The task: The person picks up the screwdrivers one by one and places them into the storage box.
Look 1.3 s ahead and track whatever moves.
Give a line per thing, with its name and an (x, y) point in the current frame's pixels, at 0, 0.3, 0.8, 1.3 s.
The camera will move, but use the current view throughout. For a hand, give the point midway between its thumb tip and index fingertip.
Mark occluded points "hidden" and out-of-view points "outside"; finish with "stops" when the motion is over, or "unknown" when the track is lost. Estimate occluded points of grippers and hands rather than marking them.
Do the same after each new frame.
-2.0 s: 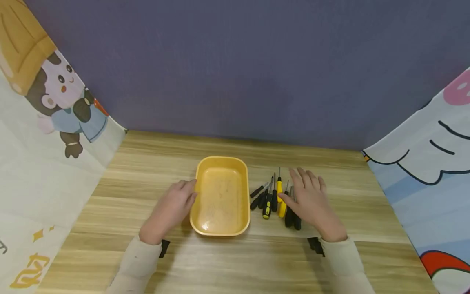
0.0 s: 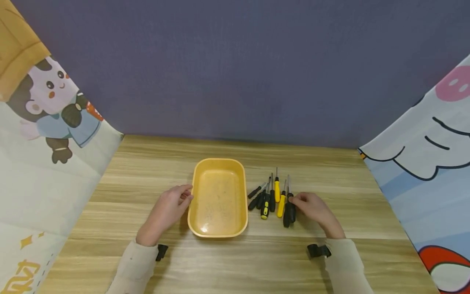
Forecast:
thick black-handled screwdriver: (292, 203) (280, 196) (253, 183) (230, 181)
right hand: (294, 203) (283, 196) (257, 185) (233, 182)

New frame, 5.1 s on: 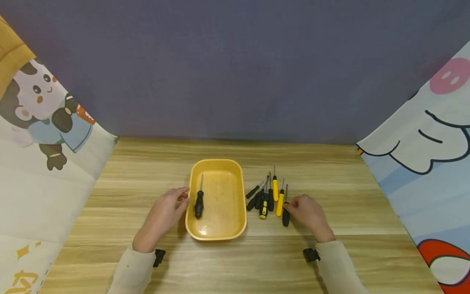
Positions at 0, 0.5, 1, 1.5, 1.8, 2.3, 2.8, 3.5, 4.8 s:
black-handled screwdriver: (286, 209) (288, 209) (288, 204) (267, 193) (249, 184) (225, 183) (212, 192) (206, 205) (206, 206)
right hand: (292, 213) (294, 213) (293, 207) (270, 193) (251, 187) (225, 182) (217, 191) (209, 199) (276, 195)

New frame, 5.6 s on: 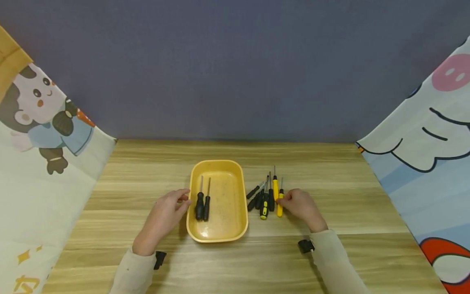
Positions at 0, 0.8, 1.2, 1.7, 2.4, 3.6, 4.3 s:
yellow-handled screwdriver: (281, 200) (275, 190) (252, 180) (228, 176) (208, 185) (204, 198) (205, 198)
right hand: (286, 207) (278, 192) (255, 182) (230, 179) (211, 192) (207, 196) (238, 185)

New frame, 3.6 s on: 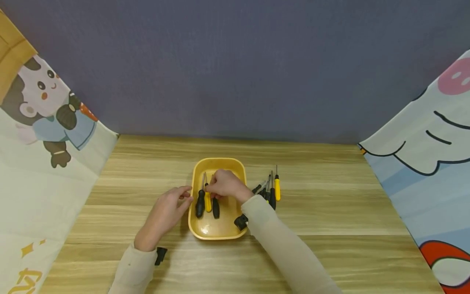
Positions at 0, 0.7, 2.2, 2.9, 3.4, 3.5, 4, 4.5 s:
yellow-handled screwdriver: (278, 185) (278, 185) (278, 185) (270, 183) (241, 178) (234, 181) (215, 185) (209, 191)
right hand: (209, 194) (241, 183) (281, 188) (274, 184) (242, 178) (235, 179) (219, 185) (213, 190)

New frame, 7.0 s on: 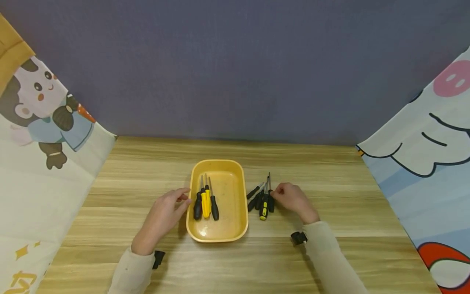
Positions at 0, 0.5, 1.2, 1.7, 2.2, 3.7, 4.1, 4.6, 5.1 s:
black-handled screwdriver: (271, 196) (271, 196) (274, 196) (265, 189) (239, 184) (213, 196) stops
right hand: (276, 196) (276, 198) (279, 196) (269, 191) (240, 185) (215, 192) (214, 191) (226, 185) (259, 193)

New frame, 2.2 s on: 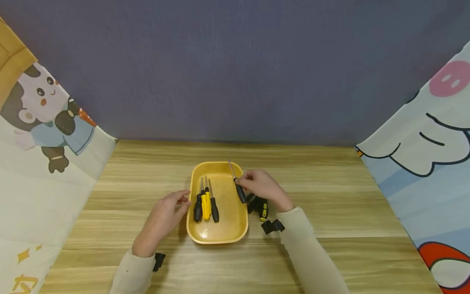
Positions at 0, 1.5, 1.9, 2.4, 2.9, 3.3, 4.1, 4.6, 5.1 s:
black-handled screwdriver: (238, 185) (214, 198) stops
black and yellow patterned screwdriver: (264, 206) (264, 206) (264, 206) (264, 206) (264, 206) (264, 206) (264, 201) (268, 201) (251, 187)
right hand: (240, 186) (215, 194) (215, 193) (226, 186) (259, 194) (268, 203) (271, 206) (273, 204) (253, 189)

